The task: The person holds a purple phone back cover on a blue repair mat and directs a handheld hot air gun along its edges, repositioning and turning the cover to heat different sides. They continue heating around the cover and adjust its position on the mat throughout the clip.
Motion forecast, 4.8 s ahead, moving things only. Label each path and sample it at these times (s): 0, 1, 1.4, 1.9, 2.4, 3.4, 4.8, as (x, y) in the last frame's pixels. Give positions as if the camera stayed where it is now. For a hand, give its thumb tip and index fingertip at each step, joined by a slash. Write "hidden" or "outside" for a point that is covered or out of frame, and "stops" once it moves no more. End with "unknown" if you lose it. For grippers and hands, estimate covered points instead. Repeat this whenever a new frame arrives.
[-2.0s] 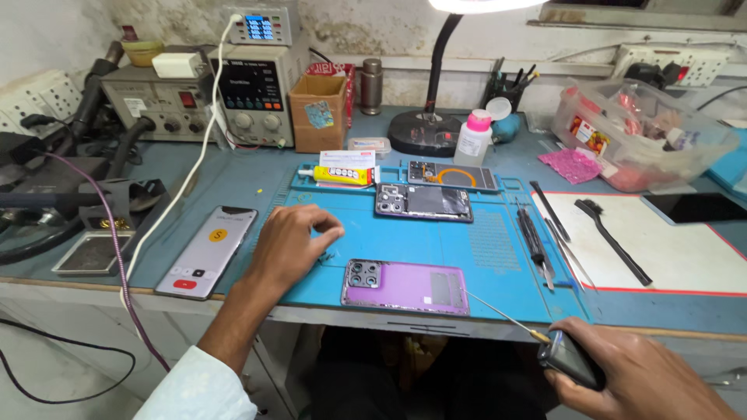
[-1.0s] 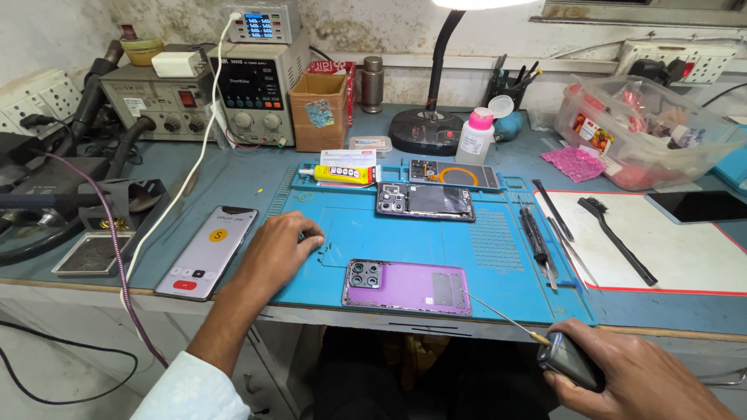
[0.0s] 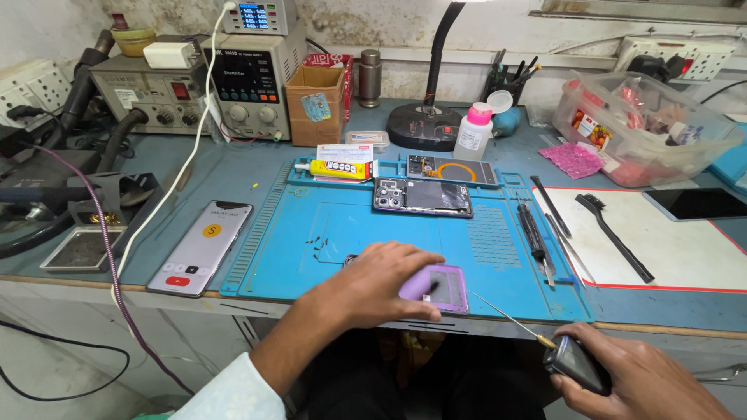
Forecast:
purple phone back cover: (413, 286) (433, 293) (432, 295) (430, 296) (428, 297) (427, 296) (417, 281)
black handheld tool with thin metal rod: (577, 364) (583, 368) (581, 372) (582, 375) (579, 381) (574, 391) (562, 385)
left hand: (435, 321)/(441, 259) (426, 339)/(457, 275) (426, 337)/(454, 275) (425, 337)/(451, 274) (425, 337)/(450, 274) (429, 337)/(445, 272) (435, 333)/(434, 330)
right hand: (559, 383)/(561, 348) (578, 391)/(575, 361) (571, 395)/(566, 354) (574, 399)/(570, 359) (575, 404)/(568, 366) (569, 416)/(556, 372) (545, 411)/(533, 358)

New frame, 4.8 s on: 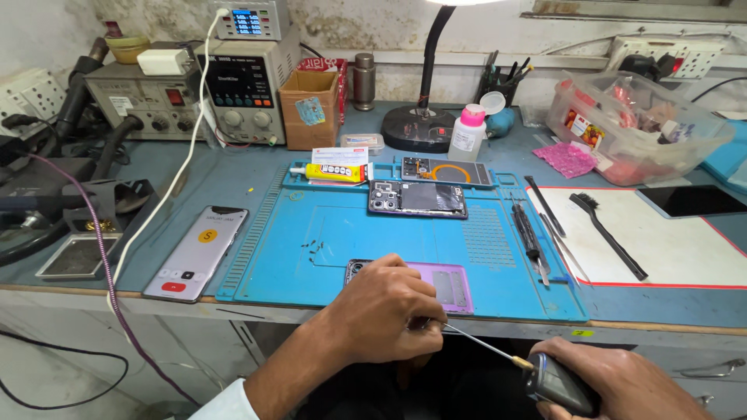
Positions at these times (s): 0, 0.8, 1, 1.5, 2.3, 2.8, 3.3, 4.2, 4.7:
black handheld tool with thin metal rod: (560, 384) (571, 380) (568, 375) (580, 371) (582, 381) (576, 383) (569, 387) (554, 388) (535, 388)
left hand: (432, 334)/(431, 331) (340, 250)/(337, 247) (326, 241)/(328, 237) (412, 320)/(416, 254) (424, 328)/(438, 257) (423, 327)/(436, 258) (424, 327)/(435, 258) stops
right hand: (543, 410)/(531, 358) (558, 403)/(551, 352) (558, 397)/(548, 347) (568, 392)/(569, 358) (573, 403)/(572, 360) (572, 404)/(568, 371) (560, 406)/(557, 368) (543, 407)/(541, 364) (524, 405)/(522, 369)

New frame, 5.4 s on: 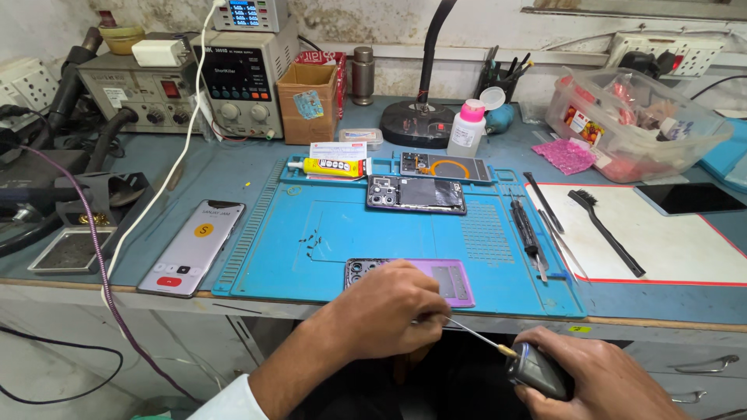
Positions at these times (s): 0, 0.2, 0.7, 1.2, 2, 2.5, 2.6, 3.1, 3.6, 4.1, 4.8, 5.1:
purple phone back cover: (427, 271) (427, 271) (427, 271) (427, 271) (427, 271) (427, 271) (427, 271) (430, 293) stops
black handheld tool with thin metal rod: (539, 371) (536, 377) (518, 377) (506, 375) (544, 379) (547, 378) (556, 375) (591, 385) (592, 393) (588, 395) (591, 389) (594, 391)
left hand: (436, 328)/(438, 323) (416, 321)/(413, 319) (408, 308)/(414, 303) (403, 298)/(404, 296) (311, 236)/(319, 226) (326, 235)/(319, 207) (331, 230)/(328, 207) (436, 330)/(459, 259) (437, 333)/(451, 255) stops
right hand: (529, 395)/(518, 345) (522, 403)/(512, 352) (505, 398)/(505, 349) (496, 392)/(500, 352) (530, 398)/(531, 356) (526, 394)/(528, 354) (535, 391)/(541, 351) (575, 400)/(580, 373) (576, 411)/(583, 380) (571, 413)/(580, 380) (570, 410)/(579, 373) (576, 408)/(583, 376)

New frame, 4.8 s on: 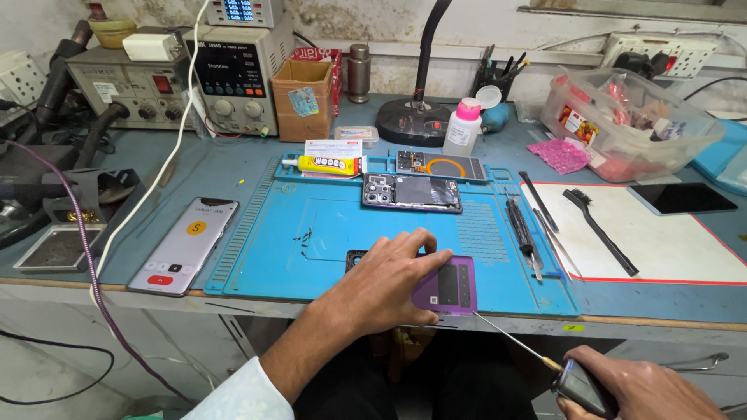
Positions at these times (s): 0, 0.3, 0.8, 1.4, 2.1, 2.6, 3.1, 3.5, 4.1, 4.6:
black handheld tool with thin metal rod: (584, 387) (586, 389) (577, 393) (567, 395) (558, 398) (541, 405) (554, 385) (551, 380) (557, 389) (555, 380)
left hand: (432, 326)/(450, 252) (432, 327)/(450, 251) (434, 328)/(447, 252) (434, 329)/(445, 253) (434, 327)/(445, 252) (436, 318)/(442, 244) (433, 327)/(456, 275) (432, 324)/(435, 320) (366, 270)/(367, 264) (305, 238)/(302, 231)
right hand: (563, 407)/(572, 371) (569, 406)/(576, 374) (558, 407)/(566, 370) (550, 411)/(558, 369) (539, 411)/(547, 380) (531, 416)/(530, 381) (535, 406)/(535, 366) (533, 405)/(527, 358) (534, 412)/(534, 365) (535, 399)/(538, 356)

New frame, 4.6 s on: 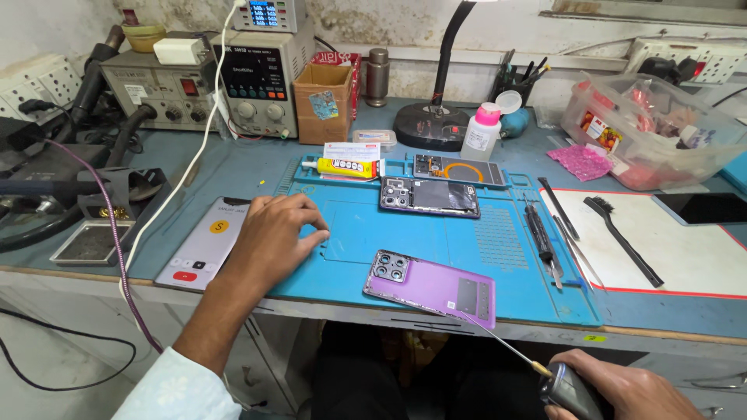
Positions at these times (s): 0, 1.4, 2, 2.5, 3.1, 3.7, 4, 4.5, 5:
purple phone back cover: (430, 287) (439, 282) (438, 282) (437, 282) (439, 283) (437, 282) (439, 281) (443, 280) (446, 280)
black handheld tool with thin metal rod: (572, 392) (581, 398) (562, 402) (555, 399) (575, 395) (569, 397) (551, 398) (539, 398) (539, 397)
left hand: (321, 239)/(319, 233) (440, 326)/(449, 245) (442, 326)/(448, 247) (442, 325)/(448, 248) (442, 324)/(449, 248) (442, 324)/(447, 249) (445, 324)/(447, 249) (447, 324)/(447, 251) (430, 321)/(449, 254)
right hand: (551, 411)/(554, 367) (561, 415)/(574, 374) (544, 412)/(553, 380) (539, 411)/(548, 380) (557, 410)/(573, 389) (551, 411)/(557, 377) (534, 409)/(543, 375) (520, 406)/(528, 373) (518, 406)/(527, 371)

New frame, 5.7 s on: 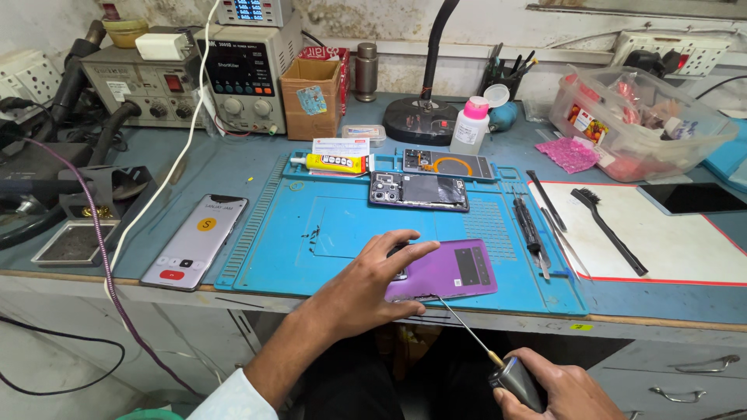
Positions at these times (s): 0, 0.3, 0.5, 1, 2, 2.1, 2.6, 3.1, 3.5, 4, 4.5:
black handheld tool with thin metal rod: (516, 384) (513, 380) (510, 379) (512, 381) (504, 380) (503, 380) (500, 379) (495, 379) (494, 377) (500, 375) (512, 371)
left hand: (419, 315)/(437, 244) (419, 314)/(435, 244) (421, 313)/(434, 243) (406, 323)/(426, 243) (405, 326)/(422, 243) (404, 325)/(421, 243) (403, 319)/(417, 240) (404, 317)/(415, 239) (406, 319)/(415, 238) (403, 322)/(423, 252) (407, 315)/(407, 308)
right hand: (498, 391)/(505, 360) (494, 390)/(502, 361) (491, 387)/(500, 359) (493, 389)/(500, 364) (486, 391)/(491, 365) (485, 390)/(491, 363) (483, 387)/(488, 358) (477, 387)/(482, 355) (476, 386)/(481, 356) (481, 389)/(485, 360) (496, 393)/(494, 355)

